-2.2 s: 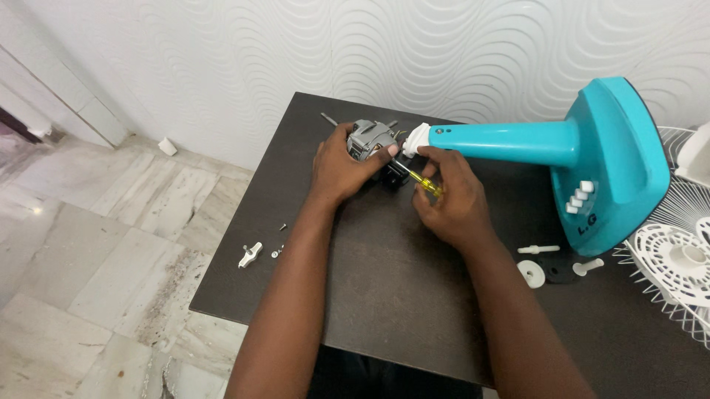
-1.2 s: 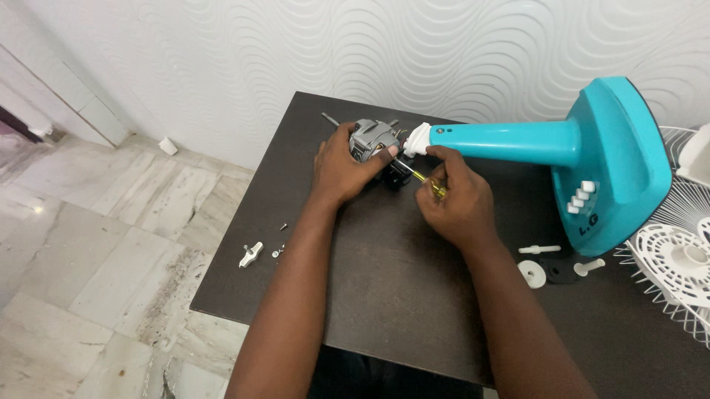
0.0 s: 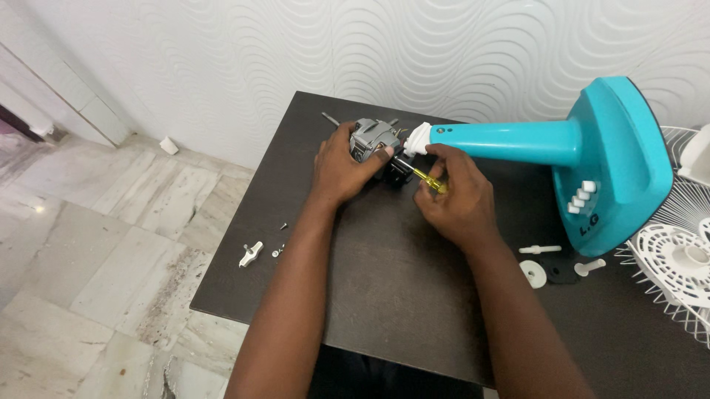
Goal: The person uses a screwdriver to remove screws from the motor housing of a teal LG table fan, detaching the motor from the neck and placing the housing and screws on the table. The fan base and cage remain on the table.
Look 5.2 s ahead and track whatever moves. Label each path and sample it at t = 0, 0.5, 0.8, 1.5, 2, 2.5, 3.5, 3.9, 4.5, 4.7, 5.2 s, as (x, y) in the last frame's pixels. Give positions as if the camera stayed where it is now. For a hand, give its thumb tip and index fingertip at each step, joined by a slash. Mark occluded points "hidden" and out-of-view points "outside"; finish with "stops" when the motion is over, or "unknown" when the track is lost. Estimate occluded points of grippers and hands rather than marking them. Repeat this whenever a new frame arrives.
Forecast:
yellow-handled screwdriver: (422, 175) (421, 174) (423, 176) (414, 180) (443, 165) (445, 163) (451, 161) (449, 162) (458, 155) (462, 155) (468, 146)
black plastic gear housing: (398, 173) (398, 173) (398, 173) (401, 171) (419, 173) (425, 174) (432, 172) (430, 174) (434, 174) (435, 166) (439, 160)
left hand: (390, 153)/(355, 125) (394, 156)/(356, 125) (394, 154)/(356, 124) (386, 140)/(356, 123) (379, 133)/(349, 120) (418, 168)/(415, 147) (420, 178)/(423, 164) (419, 178)/(422, 165) (422, 166)/(419, 155) (421, 160)/(417, 155) (420, 156)/(426, 148)
right hand: (424, 185)/(431, 149) (431, 177)/(431, 147) (434, 178)/(436, 153) (404, 183)/(417, 164) (434, 168)/(437, 155) (434, 168)/(439, 151) (441, 163)/(447, 150) (438, 168)/(442, 154) (443, 160)/(435, 149) (445, 164)/(439, 148) (458, 152)/(445, 155)

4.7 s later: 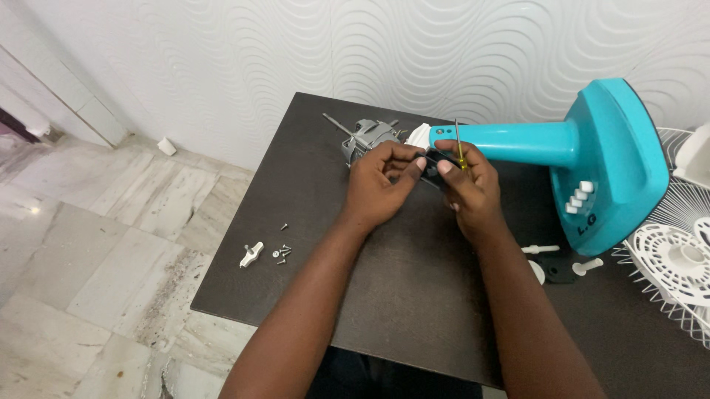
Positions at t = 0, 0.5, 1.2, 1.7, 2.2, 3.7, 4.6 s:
yellow-handled screwdriver: (461, 156) (467, 147) (461, 180) (455, 185) stops
white plastic piece with metal pin: (252, 255) (252, 255) (252, 255) (252, 255) (252, 255) hidden (226, 241)
left hand: (421, 162)/(416, 156) (419, 158)/(425, 149) (422, 165)/(425, 154) (421, 167)/(418, 162) (420, 172)/(418, 159) (300, 259)/(294, 251) (292, 251)/(286, 242)
right hand: (445, 165)/(438, 150) (457, 153)/(444, 157) (458, 153)/(439, 161) (457, 151)/(437, 162) (462, 149)/(436, 162) (458, 152)/(442, 168) (456, 152)/(442, 165)

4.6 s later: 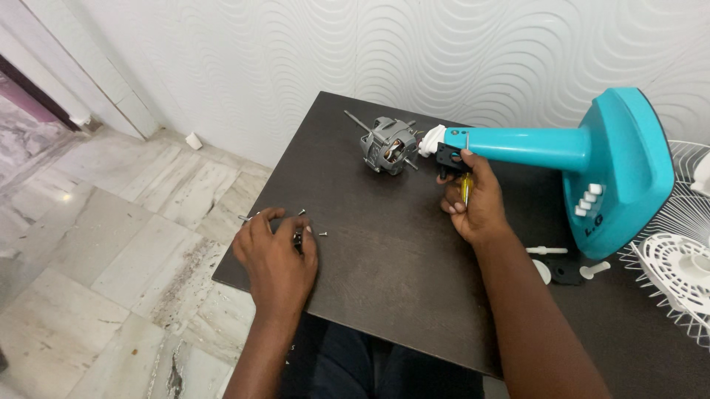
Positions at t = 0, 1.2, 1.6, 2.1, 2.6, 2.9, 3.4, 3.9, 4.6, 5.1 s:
yellow-handled screwdriver: (466, 185) (465, 185) (465, 184) (465, 185) (465, 184) (465, 184) (465, 184) (465, 184) (468, 155) (467, 154)
white plastic piece with metal pin: (248, 217) (280, 221) (287, 219) (288, 215) (287, 215) (288, 217) (286, 212) stops
left hand: (307, 232)/(302, 224) (276, 231)/(280, 211) (282, 236)/(285, 211) (278, 230)/(281, 216) (287, 228)/(278, 223) (284, 231)/(277, 224) (284, 231)/(279, 223) (294, 230)/(285, 219) (447, 197)/(436, 145) (452, 188)/(445, 149)

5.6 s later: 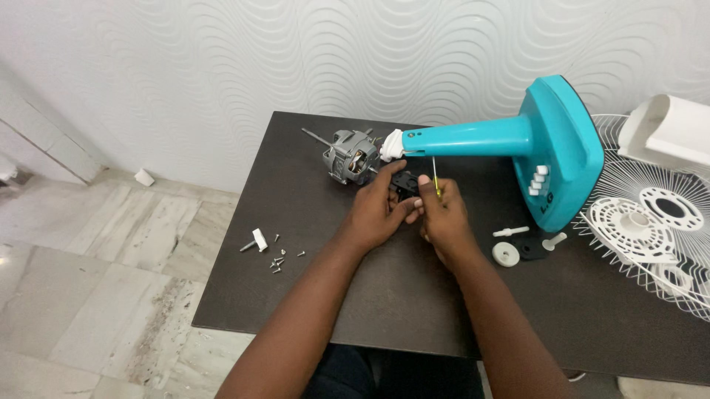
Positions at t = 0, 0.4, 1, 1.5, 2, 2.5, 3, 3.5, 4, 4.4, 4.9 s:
yellow-handled screwdriver: (437, 184) (456, 219) (507, 257) (530, 240) (491, 204) (503, 213) (485, 202) (401, 179) (393, 165) stops
black plastic gear housing: (406, 184) (427, 211) (477, 243) (501, 241) (476, 210) (481, 196) stops
left hand: (417, 202)/(401, 162) (431, 233)/(426, 189) (452, 253)/(457, 211) (446, 237)/(449, 217) (443, 233)/(446, 215) (441, 228)/(441, 213) (395, 184)/(393, 167) (321, 143)/(297, 140) (332, 140)/(315, 140) (336, 132)/(315, 144) (329, 139)/(324, 148)
right hand: (425, 177)/(422, 189) (444, 211)/(436, 223) (495, 247)/(479, 260) (519, 243)/(506, 259) (488, 209)/(490, 244) (484, 219)/(505, 209) (475, 206)/(489, 193) (400, 187)/(405, 181) (387, 169)/(391, 172) stops

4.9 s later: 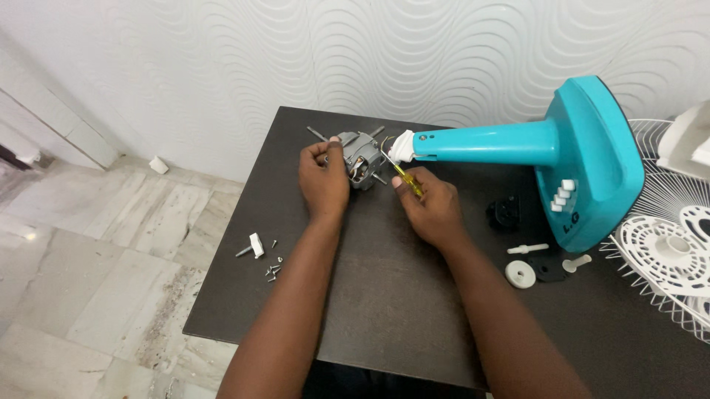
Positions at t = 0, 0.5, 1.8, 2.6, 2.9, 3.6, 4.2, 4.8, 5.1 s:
yellow-handled screwdriver: (405, 176) (404, 177) (405, 176) (443, 164) (457, 161) (459, 161) (499, 160) (511, 160) (505, 162)
grey metal fan motor: (359, 158) (353, 166) (349, 161) (323, 153) stops
left hand: (336, 141)/(331, 150) (318, 151)/(330, 144) (313, 135)/(302, 132) (282, 134)/(247, 132) (302, 134)/(227, 139) (425, 172)/(406, 148) (413, 161)/(401, 130) (410, 161)/(398, 134) (410, 161)/(396, 132)
right hand: (395, 179)/(402, 180) (395, 181)/(403, 181) (395, 180)/(403, 182) (428, 161)/(436, 185) (440, 157)/(443, 181) (445, 156)/(446, 178) (475, 158)/(467, 158) (488, 158)/(490, 163) (482, 160)/(491, 164)

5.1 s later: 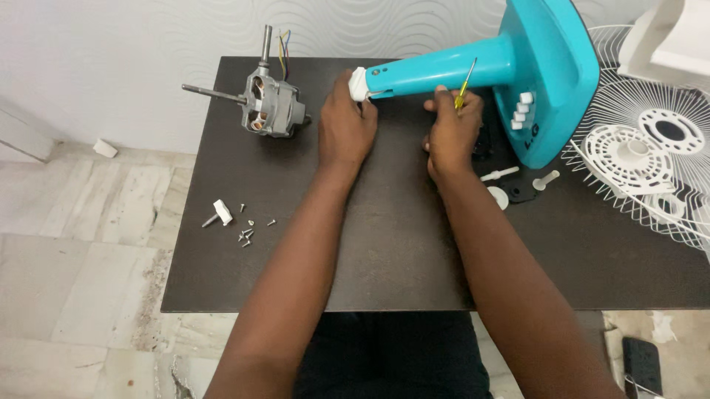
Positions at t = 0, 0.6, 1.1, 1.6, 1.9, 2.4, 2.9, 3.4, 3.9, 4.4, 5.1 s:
yellow-handled screwdriver: (464, 89) (461, 89) (450, 89) (417, 99) hidden hidden hidden hidden hidden (414, 170) (445, 158)
teal fan base with neck: (521, 71) (521, 72) (504, 58) (475, 77) (468, 84) (465, 89) (441, 98) (422, 93) (405, 74) (397, 73) (380, 66)
left hand: (365, 101)/(346, 69) (367, 100)/(347, 70) (361, 99)/(341, 70) (360, 95)/(345, 76) (340, 65)/(348, 68) (334, 111)/(362, 32) (350, 98)/(364, 64) (331, 74)/(345, 67) (315, 63)/(329, 58) (328, 64)/(324, 54) (319, 54)/(292, 38)
right hand: (440, 89)/(450, 93) (433, 86)/(446, 90) (423, 89)/(449, 77) (395, 82)/(395, 86) (389, 79)/(395, 84) (389, 82)/(396, 76) (395, 93)/(400, 77) (405, 115)/(410, 94) (400, 138)/(400, 122) (404, 177)/(415, 170) (437, 166)/(446, 154)

